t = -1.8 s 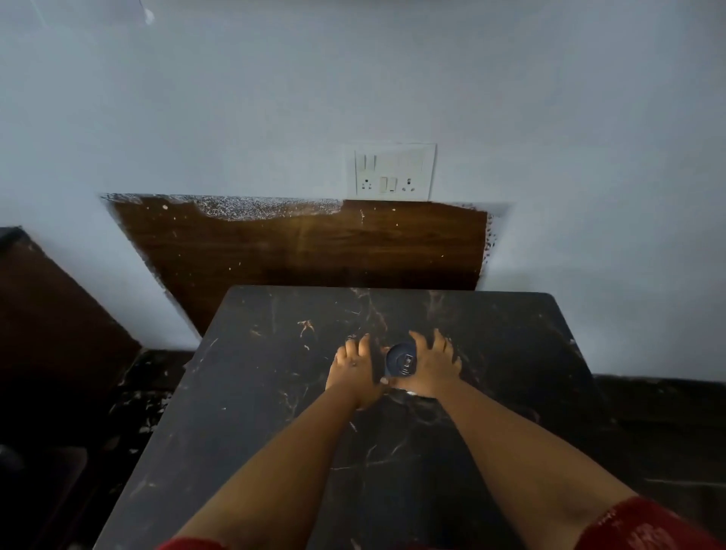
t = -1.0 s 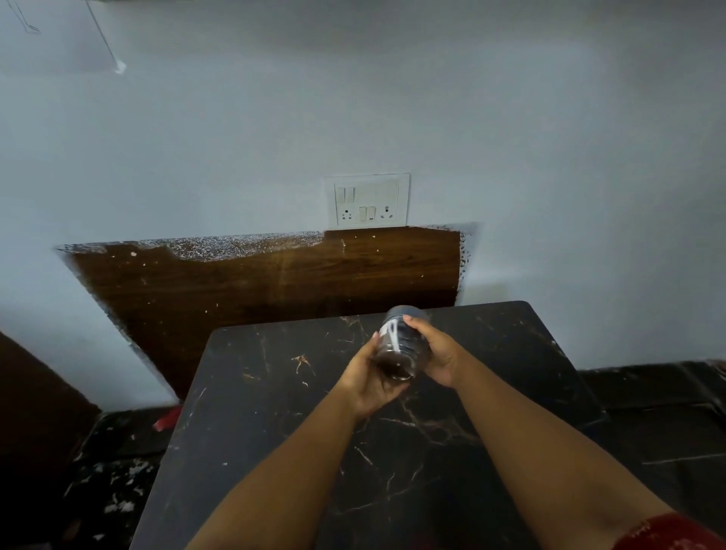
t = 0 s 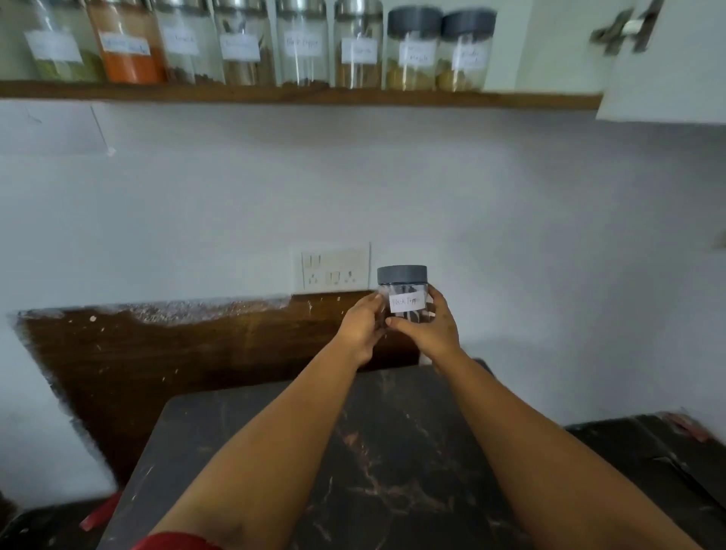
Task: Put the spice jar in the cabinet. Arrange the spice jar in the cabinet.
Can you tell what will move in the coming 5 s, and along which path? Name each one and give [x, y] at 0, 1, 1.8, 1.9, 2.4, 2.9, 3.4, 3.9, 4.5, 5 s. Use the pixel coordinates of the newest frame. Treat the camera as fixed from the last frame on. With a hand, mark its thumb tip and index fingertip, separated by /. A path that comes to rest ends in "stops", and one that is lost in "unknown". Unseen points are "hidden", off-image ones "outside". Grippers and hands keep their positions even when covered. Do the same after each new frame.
grey-lidded black pepper jar: [404, 297] [527, 58] [515, 63] stops
steel-lidded jar of green spice: [57, 40] [57, 40] [57, 40] [57, 40] [57, 40] [57, 40] [57, 40] [50, 36] [88, 46] [85, 37]
steel-lidded jar of orange powder: [127, 40] [127, 40] [127, 40] [127, 40] [127, 40] [127, 40] [127, 40] [126, 47] [145, 57] [152, 57]
left hand: [380, 300]/[391, 297] [407, 108]/[408, 104] [417, 96]/[415, 91] [414, 97]/[415, 94] [412, 111]/[409, 82] [194, 55]/[193, 33] outside outside [52, 0]/outside outside
right hand: [387, 320]/[423, 285] [501, 81]/[550, 56] [498, 83]/[561, 52] [498, 71]/[569, 43] [499, 80]/[500, 90] [254, 23]/[253, 31] outside [120, 6]/outside [128, 36]/[125, 11] outside

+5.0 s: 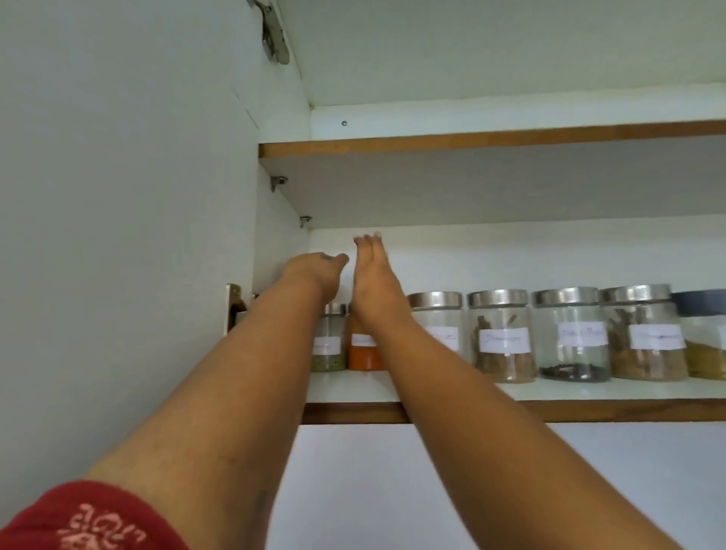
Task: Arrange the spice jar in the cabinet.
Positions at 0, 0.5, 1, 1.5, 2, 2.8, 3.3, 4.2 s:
steel-lidded jar of cloves: [439, 327] [439, 327] [430, 338] [416, 336] stops
steel-lidded jar of cinnamon: [501, 335] [501, 335] [489, 336] [465, 335] [458, 330] stops
steel-lidded black pepper jar: [571, 333] [571, 333] [571, 333] [571, 333] [571, 333] [568, 335] [519, 335] [523, 333]
steel-lidded jar of cinnamon: [643, 332] [643, 332] [643, 332] [643, 332] [643, 332] [638, 333] [571, 333] [596, 325]
left hand: [325, 285]/[342, 255] [429, 266]/[430, 262] [411, 288]/[436, 291] [402, 310]/[415, 296] [411, 286]/[438, 257] [561, 283]/[569, 278] [511, 302]/[518, 289] [593, 298]/[595, 243]
right hand: [356, 285]/[357, 235] [515, 254]/[495, 257] [505, 298]/[483, 291] [476, 305]/[461, 298] [467, 301]/[449, 263] [691, 286]/[643, 285] [608, 306]/[579, 299] [649, 297]/[605, 260]

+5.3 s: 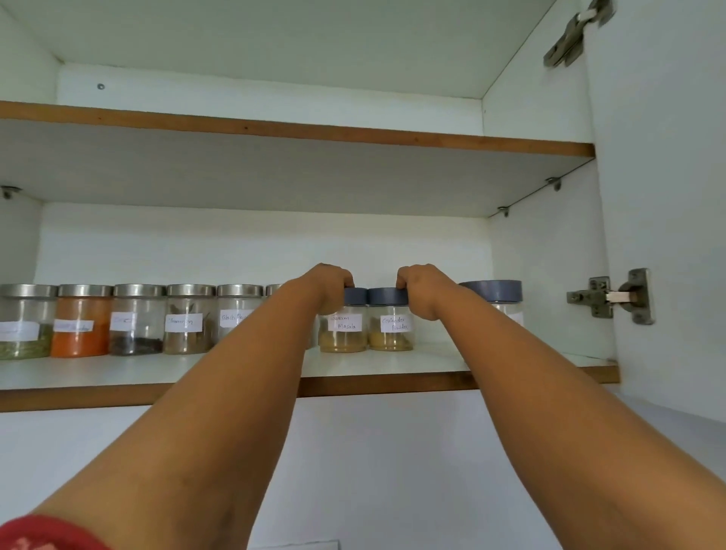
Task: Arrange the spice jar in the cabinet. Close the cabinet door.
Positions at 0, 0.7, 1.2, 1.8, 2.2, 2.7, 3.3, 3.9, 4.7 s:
grey-lidded black pepper jar: [498, 306] [498, 306] [498, 306] [467, 318] [432, 318] [427, 321] stops
wooden cabinet door with white marks: [667, 204] [667, 204] [667, 204] [667, 204] [667, 204] [667, 204] [667, 204] [667, 204] [715, 29]
left hand: [333, 295]/[349, 288] [326, 291]/[351, 254] [441, 352]/[411, 389] [443, 350]/[416, 373] [447, 347]/[420, 368] [443, 349]/[418, 370] [426, 376]/[406, 371] unknown
right hand: [418, 294]/[405, 281] [410, 273]/[391, 231] [500, 250]/[510, 255] [483, 286]/[479, 278] [455, 307]/[443, 291] [455, 303]/[428, 255] [492, 367]/[513, 331] unknown

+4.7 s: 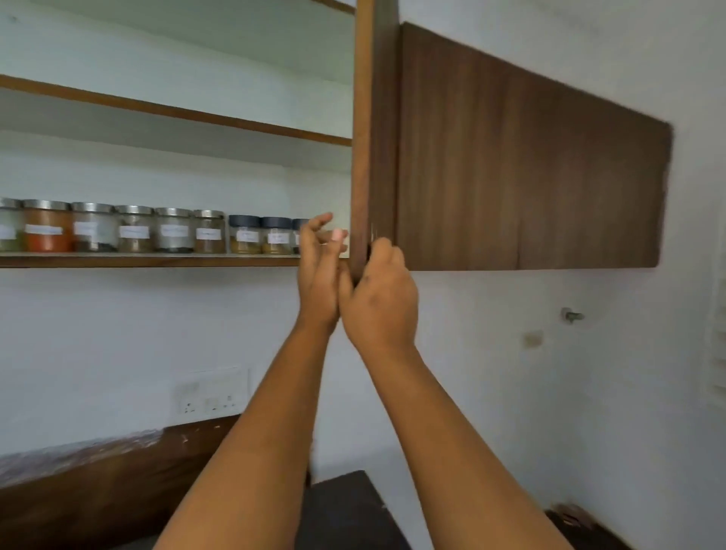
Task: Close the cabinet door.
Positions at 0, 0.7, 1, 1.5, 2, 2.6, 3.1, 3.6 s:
wooden cabinet door with white marks: [375, 136] [308, 149] [304, 159] [261, 133] stops
plain wooden cabinet door: hidden outside outside outside outside outside [84, 102] [66, 111]
left hand: [339, 232]/[336, 220] [191, 261]/[195, 236] [200, 270]/[206, 247] [104, 283]/[76, 250] unknown
right hand: [347, 256]/[366, 251] [194, 262]/[217, 225] [203, 276]/[219, 233] [146, 269]/[170, 246] outside unknown

